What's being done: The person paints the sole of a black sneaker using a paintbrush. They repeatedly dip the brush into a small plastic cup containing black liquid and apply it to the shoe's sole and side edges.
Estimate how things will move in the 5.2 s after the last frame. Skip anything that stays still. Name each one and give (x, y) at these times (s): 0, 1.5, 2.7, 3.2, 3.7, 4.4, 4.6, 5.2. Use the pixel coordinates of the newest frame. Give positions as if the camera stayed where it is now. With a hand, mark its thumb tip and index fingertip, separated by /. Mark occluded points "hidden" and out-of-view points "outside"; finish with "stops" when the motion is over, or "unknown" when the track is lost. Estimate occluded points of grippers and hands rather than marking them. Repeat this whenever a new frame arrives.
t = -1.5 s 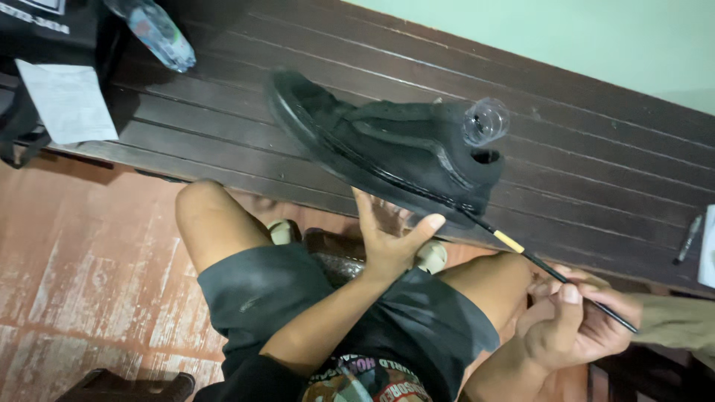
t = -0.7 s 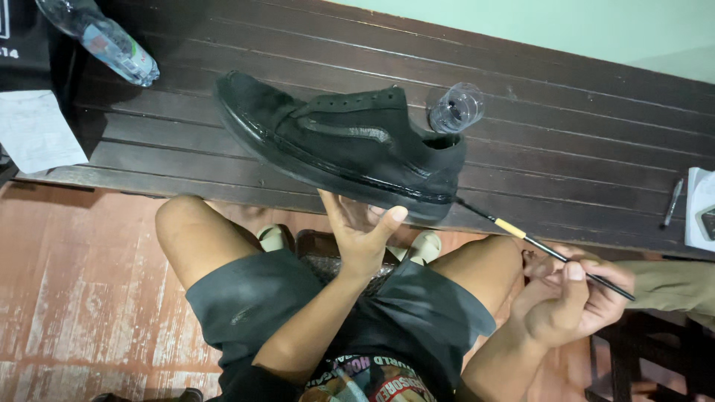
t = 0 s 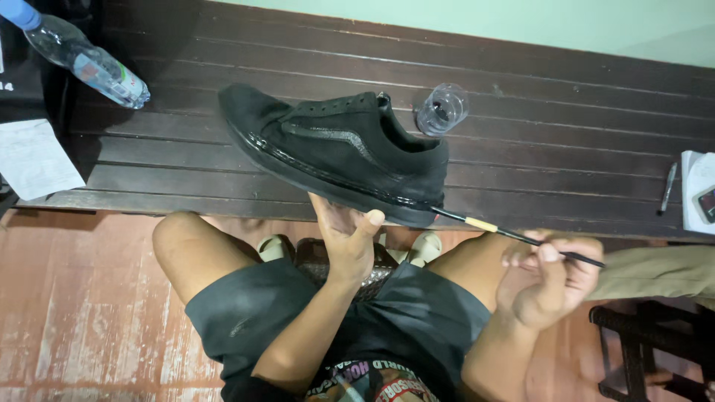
black paintbrush with yellow band: (515, 236) (554, 226) (497, 282) (512, 286) (513, 276) (506, 275) (513, 275) (524, 258)
left hand: (378, 211)/(321, 159) (380, 211)/(320, 155) (400, 223)/(324, 166) (401, 224)/(327, 167) (400, 225)/(330, 171) (392, 221)/(323, 166) (388, 216)/(328, 162) (389, 215)/(329, 161)
right hand: (544, 247)/(555, 250) (585, 246)/(597, 251) (504, 300)/(529, 311) (517, 302)/(548, 315) (525, 285)/(550, 305) (510, 294)/(536, 306) (521, 298)/(538, 300) (549, 276)/(566, 285)

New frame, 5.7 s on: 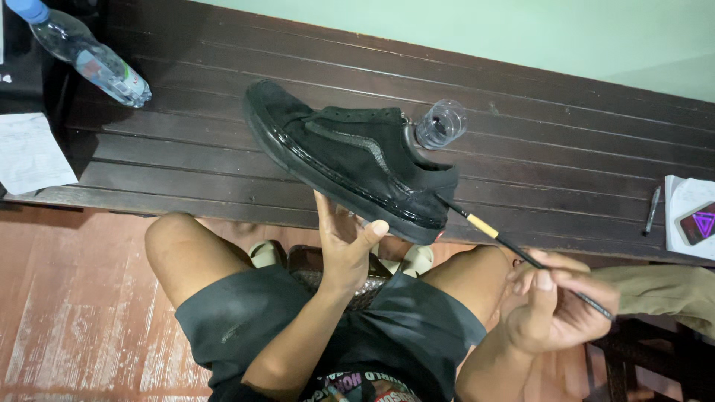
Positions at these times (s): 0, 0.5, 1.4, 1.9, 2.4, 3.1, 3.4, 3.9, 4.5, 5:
black sneaker: (352, 162) (356, 165) (364, 165) (363, 167) (351, 158) (327, 161) (332, 159) (343, 161) (354, 163) (357, 161)
black paintbrush with yellow band: (523, 255) (532, 256) (534, 261) (530, 268) (541, 245) (506, 253) (491, 263) (522, 255) (525, 260) (513, 266)
left hand: (384, 224)/(335, 168) (377, 222)/(337, 164) (369, 217)/(343, 169) (352, 214)/(349, 170) (348, 198)/(326, 164) (365, 212)/(312, 166) (372, 212)/(314, 166) (361, 220)/(329, 165) (362, 217)/(340, 169) (379, 221)/(341, 165)
right hand: (546, 269)/(562, 280) (563, 270)/(569, 278) (565, 281)/(576, 289) (560, 286)/(574, 291) (573, 266)/(579, 272) (532, 269)/(546, 277) (512, 278)/(530, 288) (547, 270)/(560, 279) (562, 280)/(571, 290) (540, 283)/(554, 290)

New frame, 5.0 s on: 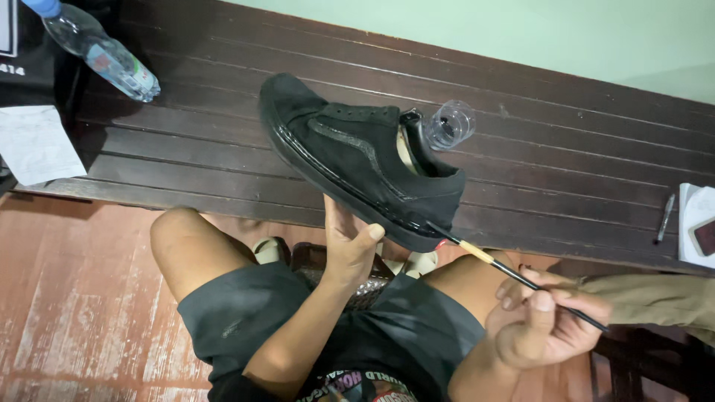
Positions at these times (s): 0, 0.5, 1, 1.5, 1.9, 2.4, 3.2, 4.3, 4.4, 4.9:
black sneaker: (360, 162) (358, 162) (361, 164) (352, 159) (336, 155) (310, 159) (324, 157) (358, 169) stops
black paintbrush with yellow band: (516, 275) (515, 278) (529, 276) (547, 238) (516, 150) (465, 123) (468, 131) (503, 255) (505, 252) (499, 259)
left hand: (380, 223)/(344, 166) (376, 223)/(340, 165) (371, 215)/(343, 168) (328, 195)/(354, 172) (317, 208)/(328, 192) (301, 218)/(319, 186) (295, 149)/(322, 160) (332, 193)/(367, 178) (334, 193)/(366, 179) (330, 192)/(361, 171)
right hand: (544, 293)/(559, 301) (542, 293)/(556, 303) (559, 295)/(572, 303) (576, 262)/(585, 266) (531, 160)/(537, 161) (469, 125)/(464, 120) (474, 132)/(472, 127) (529, 265)/(537, 266) (542, 268)/(550, 267) (524, 267)/(532, 268)

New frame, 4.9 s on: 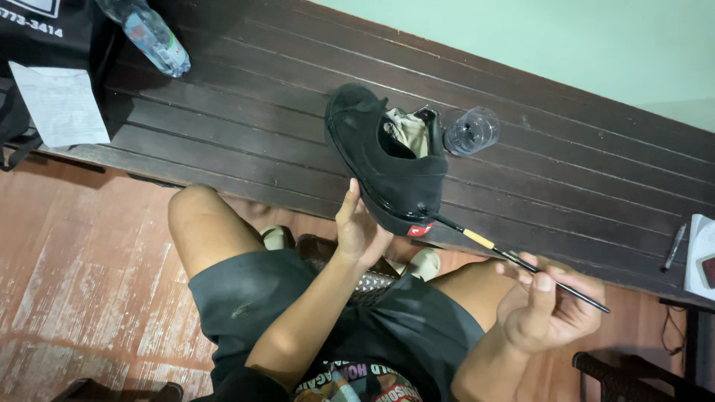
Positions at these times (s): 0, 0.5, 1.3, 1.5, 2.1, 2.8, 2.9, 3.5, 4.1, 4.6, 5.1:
black sneaker: (385, 160) (388, 162) (389, 163) (390, 163) (389, 163) (392, 162) (392, 165) (389, 164) (391, 166) (396, 168) (398, 170)
black paintbrush with yellow band: (520, 261) (528, 269) (523, 271) (533, 276) (527, 271) (534, 281) (521, 273) (517, 275) (516, 268) (534, 254) (530, 252)
left hand: (356, 180)/(388, 163) (359, 184)/(391, 170) (363, 185)/(397, 169) (362, 185)/(394, 166) (359, 183)/(389, 167) (362, 184)/(394, 168) (363, 187)/(393, 170) (358, 184)/(394, 170) (358, 186)/(396, 172) (361, 188)/(401, 178) (365, 188)/(401, 176)
right hand: (545, 271)/(553, 273) (552, 279)/(561, 279) (544, 279)/(556, 283) (560, 287)/(569, 287) (548, 281)/(562, 282) (556, 290)/(569, 293) (544, 284)/(552, 285) (541, 287)/(549, 291) (540, 279)/(554, 282) (571, 272)/(580, 275) (563, 268)/(573, 269)

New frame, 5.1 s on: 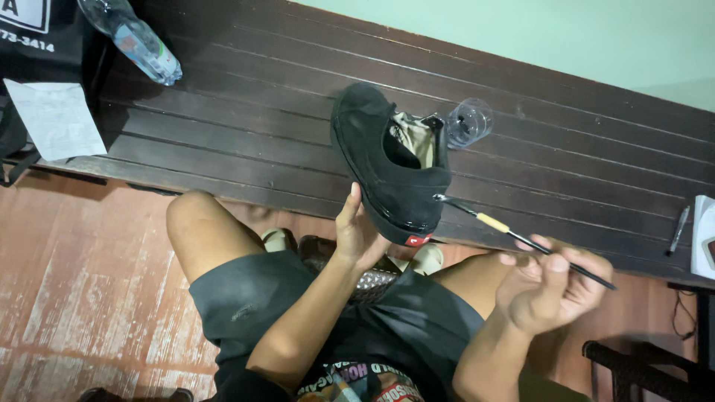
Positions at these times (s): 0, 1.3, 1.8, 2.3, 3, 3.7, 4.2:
black paintbrush with yellow band: (525, 240) (527, 234) (522, 233) (517, 236) (511, 233) (515, 234) (539, 244)
right hand: (559, 255)/(570, 255) (552, 249)/(570, 258) (547, 250)/(563, 253) (546, 255)/(565, 259) (540, 248)/(553, 257) (544, 249)/(557, 258) (566, 261)/(586, 270)

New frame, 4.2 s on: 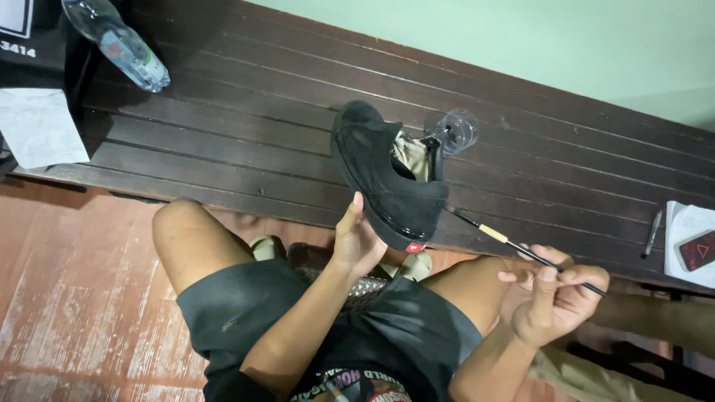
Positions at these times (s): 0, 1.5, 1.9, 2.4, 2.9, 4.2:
black sneaker: (390, 176) (352, 164) (343, 160) (315, 157) (333, 159) (355, 169)
black paintbrush with yellow band: (525, 251) (492, 247) (482, 255) (469, 258) (492, 261) (498, 258)
left hand: (360, 195)/(387, 178) (340, 201)/(340, 166) (349, 210)/(327, 165) (345, 210)/(309, 171) (343, 205)/(319, 174) (336, 202)/(342, 175)
right hand: (551, 268)/(570, 276) (518, 262)/(538, 270) (502, 266)/(520, 279) (490, 271)/(507, 284) (516, 272)/(533, 286) (524, 268)/(541, 274)

